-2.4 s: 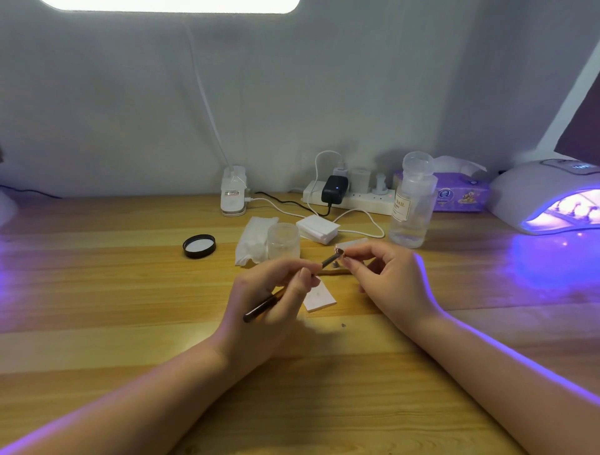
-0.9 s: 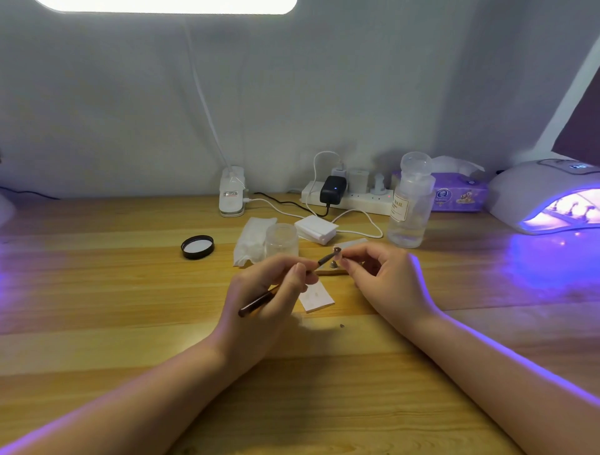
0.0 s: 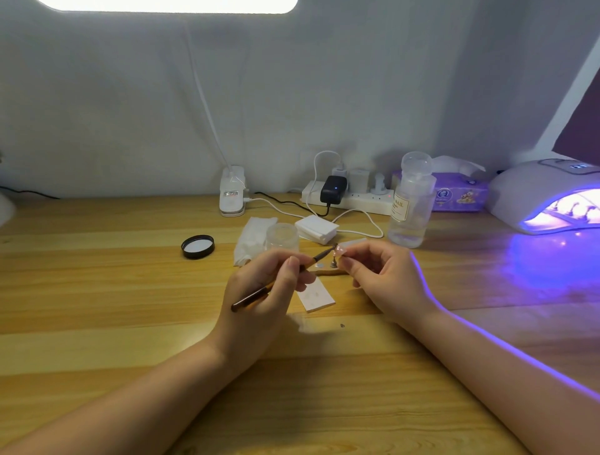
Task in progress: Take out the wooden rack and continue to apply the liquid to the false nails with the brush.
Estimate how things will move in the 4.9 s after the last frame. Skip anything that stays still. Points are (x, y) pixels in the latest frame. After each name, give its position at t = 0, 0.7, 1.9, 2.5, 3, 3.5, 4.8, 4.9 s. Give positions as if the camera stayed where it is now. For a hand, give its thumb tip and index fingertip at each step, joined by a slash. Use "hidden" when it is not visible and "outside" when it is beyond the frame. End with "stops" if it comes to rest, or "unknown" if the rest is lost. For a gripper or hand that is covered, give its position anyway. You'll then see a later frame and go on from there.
brown nail brush: (283, 279) (279, 276) (300, 266) (306, 271) (312, 277) (317, 281) (302, 264) (296, 259)
small white wipe pad: (316, 296) (316, 296) (316, 296) (316, 296) (316, 296) (316, 296) (331, 278) (318, 270)
pink false nail on metal stand: (339, 252) (339, 252) (338, 259) (335, 267) (334, 268) (332, 272) hidden hidden
left hand: (294, 259)/(311, 258) (290, 255)/(306, 255) (319, 286)/(321, 245) (325, 292)/(330, 249) (328, 308)/(327, 252) (328, 298)/(332, 250) (311, 297)/(313, 247) (298, 289)/(303, 242)
right hand: (341, 261)/(336, 252) (340, 261)/(335, 252) (333, 269)/(335, 270) (332, 274)/(334, 281) (332, 274)/(332, 280) (335, 274)/(332, 278) (323, 285)/(321, 281) (317, 285)/(316, 264)

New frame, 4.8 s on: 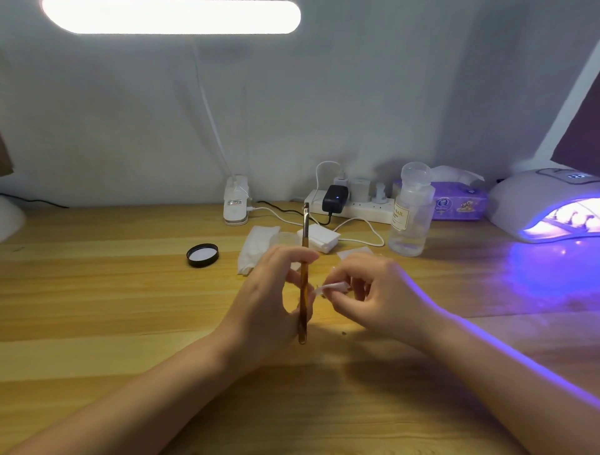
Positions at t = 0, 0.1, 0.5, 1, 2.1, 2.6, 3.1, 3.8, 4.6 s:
brown nail brush: (305, 273) (298, 268) (209, 239) (258, 265) (288, 289) (292, 297) (294, 302) (284, 304) (288, 294)
wooden nail rack: (351, 284) (351, 284) (339, 285) stops
small white wipe pad: (333, 287) (320, 279) (229, 256) (222, 267) stops
left hand: (313, 305)/(315, 256) (300, 297)/(305, 251) (236, 249)/(212, 224) (281, 240)/(285, 250) (309, 276)/(320, 276) (307, 281)/(315, 273) (307, 286)/(320, 281) (296, 282)/(310, 283) (299, 275)/(313, 270)
right hand: (325, 293)/(323, 289) (319, 293)/(318, 272) (339, 284)/(351, 289) (338, 277)/(346, 280) (342, 277)/(339, 274) (337, 274)/(334, 269) (339, 272)/(336, 269) stops

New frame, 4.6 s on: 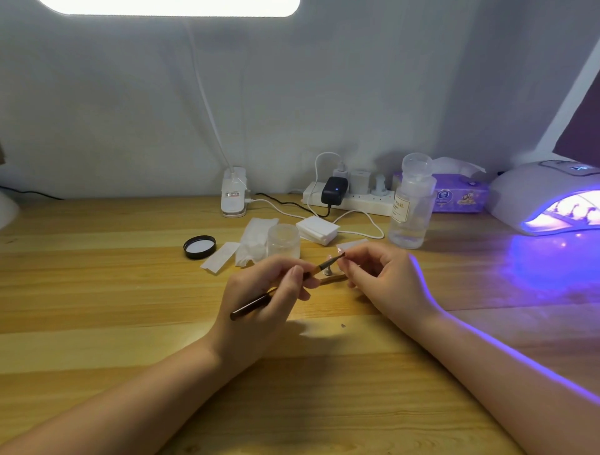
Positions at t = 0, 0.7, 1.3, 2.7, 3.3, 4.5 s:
left hand: (297, 266)/(312, 261) (306, 273)/(319, 260) (304, 277)/(319, 270) (298, 265)/(312, 257) stops

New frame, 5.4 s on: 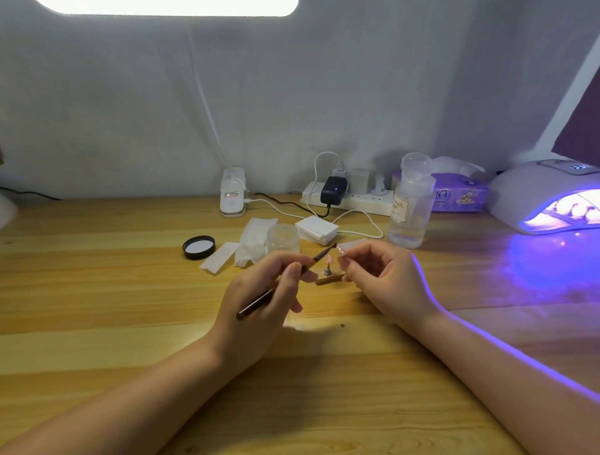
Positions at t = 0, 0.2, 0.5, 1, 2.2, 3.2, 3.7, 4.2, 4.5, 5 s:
brown nail brush: (286, 281) (285, 284) (285, 291) (288, 295) (284, 281) (285, 285) (280, 281) (282, 289) (289, 286) (289, 289)
left hand: (297, 265)/(311, 258) (299, 267)/(313, 256) (298, 274)/(316, 271) (303, 275)/(321, 275) (292, 262)/(314, 265) (295, 267)/(315, 265) (295, 264)/(311, 258) (296, 271)/(314, 270) (305, 272)/(318, 262) (306, 275)/(319, 265)

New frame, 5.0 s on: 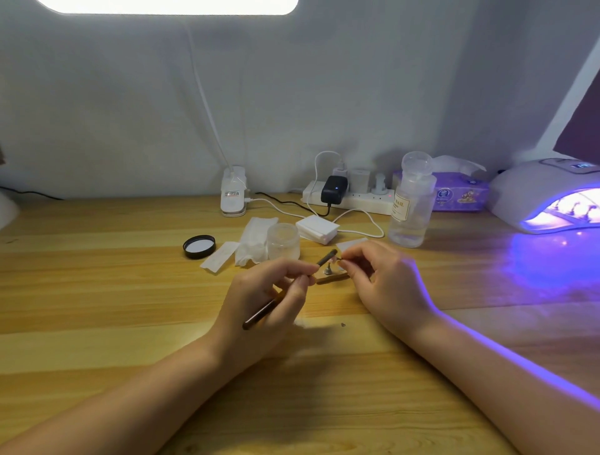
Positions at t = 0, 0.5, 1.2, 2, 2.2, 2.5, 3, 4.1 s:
left hand: (306, 274)/(319, 265) (301, 272)/(316, 268) (300, 271)/(318, 271) (296, 265)/(311, 261) stops

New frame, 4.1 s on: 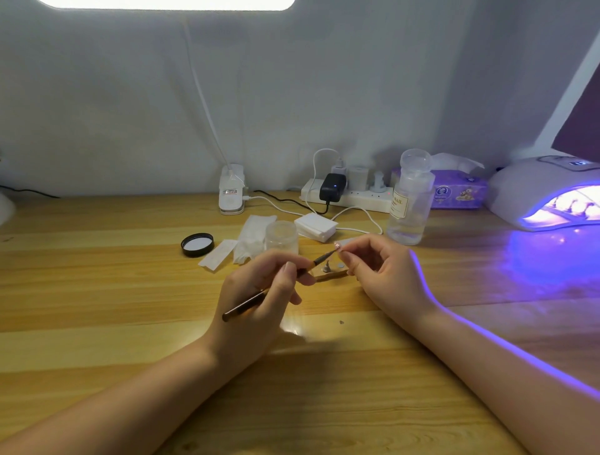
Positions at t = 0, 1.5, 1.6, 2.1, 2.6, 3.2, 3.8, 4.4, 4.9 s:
brown nail brush: (280, 283) (289, 292) (288, 292) (286, 283) (278, 276) (286, 278) (286, 280) (290, 283) (275, 277)

